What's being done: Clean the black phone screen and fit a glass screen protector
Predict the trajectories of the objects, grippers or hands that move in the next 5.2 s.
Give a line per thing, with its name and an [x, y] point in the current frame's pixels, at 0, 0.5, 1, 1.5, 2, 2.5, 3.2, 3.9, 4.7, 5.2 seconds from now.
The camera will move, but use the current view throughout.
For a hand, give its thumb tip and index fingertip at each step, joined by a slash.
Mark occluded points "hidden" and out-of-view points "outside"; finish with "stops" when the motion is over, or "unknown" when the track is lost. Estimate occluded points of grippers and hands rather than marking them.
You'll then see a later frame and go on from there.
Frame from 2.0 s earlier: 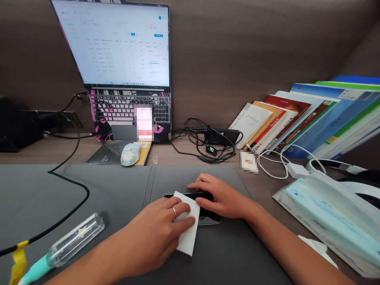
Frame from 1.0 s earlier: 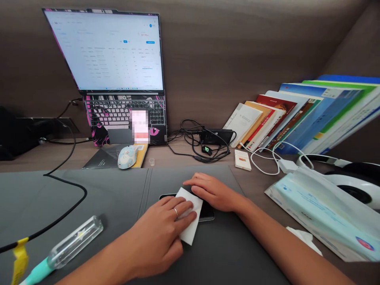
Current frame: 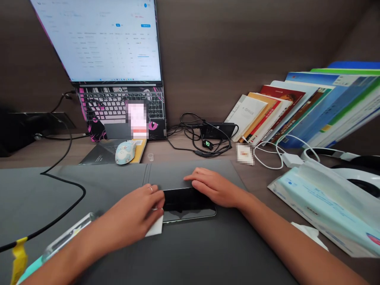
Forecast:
white folded tissue: [154, 224] [146, 235] [163, 237] [171, 248] [189, 226] [189, 224] [174, 210] [182, 216] [174, 213] [174, 214]
left hand: [160, 207]/[156, 215] [160, 206]/[152, 216] [172, 208]/[168, 210] [175, 223]/[169, 230] [182, 227]/[186, 215] [199, 256]/[189, 208] [188, 229]/[171, 199] [193, 236]/[181, 200] [175, 217]/[172, 206] [164, 224]/[177, 214]
right hand: [193, 182]/[184, 181] [192, 181]/[184, 182] [192, 181]/[183, 182] [192, 181]/[183, 181] [191, 180]/[183, 180] [191, 181]/[184, 180] [191, 181]/[183, 181] [191, 181]/[183, 180] [190, 191]/[182, 182] [190, 185]/[182, 182]

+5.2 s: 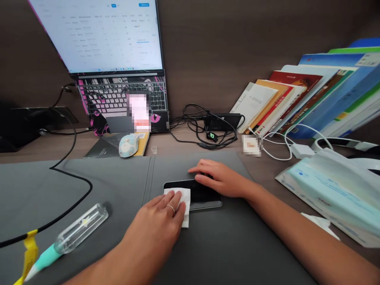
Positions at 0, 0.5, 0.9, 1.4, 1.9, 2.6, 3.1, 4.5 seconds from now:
white folded tissue: [180, 205] [177, 210] [190, 210] [214, 206] [193, 198] [192, 201] [188, 185] [187, 184]
left hand: [170, 215]/[183, 205] [169, 219]/[184, 201] [180, 219]/[192, 204] [210, 216]/[218, 203] [189, 209]/[199, 194] [163, 171]/[168, 175] [164, 169]/[170, 172] [166, 168]/[176, 172]
right hand: [195, 177]/[187, 174] [196, 177]/[188, 173] [195, 177]/[188, 173] [201, 169]/[190, 170] [203, 172]/[200, 179] [192, 199]/[193, 198] [194, 194]/[181, 192] [183, 200]/[182, 188]

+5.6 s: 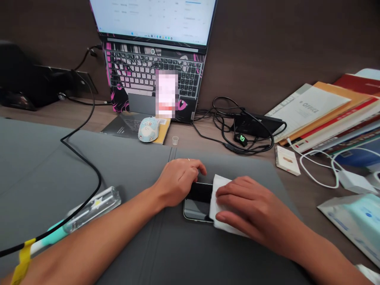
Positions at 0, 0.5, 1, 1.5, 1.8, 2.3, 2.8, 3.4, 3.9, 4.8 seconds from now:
white folded tissue: [227, 204] [227, 198] [220, 207] [224, 219] [226, 211] [229, 199] [223, 204] [225, 206] [237, 219] [232, 214]
right hand: [218, 212]/[217, 207] [227, 207]/[220, 209] [222, 207]/[216, 204] [223, 202]/[221, 210] [229, 197]/[228, 207] [227, 197]/[224, 206] [224, 205]/[218, 209] [220, 220]/[221, 215] [234, 225]/[232, 220] [225, 214]/[228, 215]

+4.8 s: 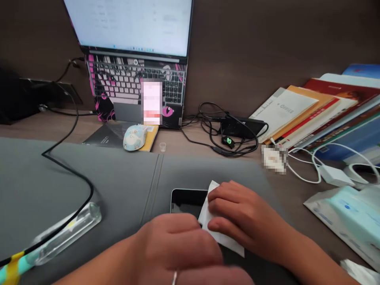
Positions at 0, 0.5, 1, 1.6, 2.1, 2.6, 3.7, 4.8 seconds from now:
white folded tissue: [217, 219] [211, 216] [212, 211] [203, 205] [213, 211] [202, 226] [223, 210] [211, 214]
right hand: [208, 220]/[215, 221] [210, 209]/[209, 215] [210, 210]/[204, 213] [202, 208]/[192, 207] [205, 209]/[205, 216] [193, 234]/[190, 231] [218, 204]/[227, 219] [213, 208]/[212, 219]

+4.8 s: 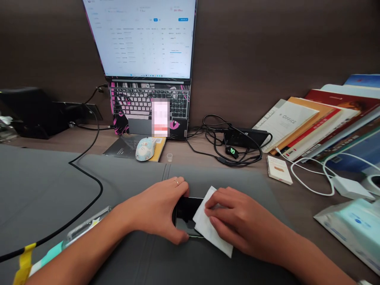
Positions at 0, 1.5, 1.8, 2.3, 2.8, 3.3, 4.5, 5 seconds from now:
white folded tissue: [213, 221] [208, 210] [195, 208] [218, 213] [228, 205] [226, 201] [243, 217] [244, 235]
right hand: [214, 215]/[214, 226] [210, 211]/[201, 214] [198, 238]/[184, 208] [212, 212]/[212, 219] [224, 204]/[223, 206] [222, 195]/[222, 198] [230, 208]/[243, 213] [230, 223]/[241, 227]

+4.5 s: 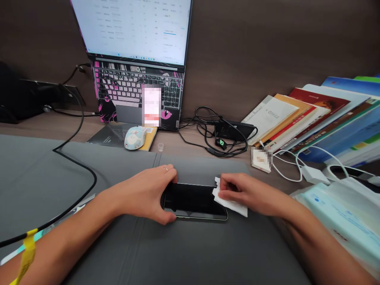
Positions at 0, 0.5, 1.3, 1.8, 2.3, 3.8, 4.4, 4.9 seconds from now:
white folded tissue: [229, 199] [228, 215] [221, 190] [229, 211] [213, 214] [172, 214] [179, 198] [179, 203]
left hand: [171, 215]/[172, 188] [172, 215]/[172, 188] [172, 214]/[171, 189] [172, 214]/[172, 189] [177, 205]/[171, 188] [167, 173]/[170, 186] [169, 171]/[165, 183] [169, 172]/[168, 183]
right hand: [217, 192]/[229, 197] [216, 205]/[226, 208] [214, 185]/[223, 190] [218, 205]/[229, 209] [203, 209]/[213, 213] [170, 203]/[175, 207] [174, 187]/[176, 191] [174, 193]/[178, 197]

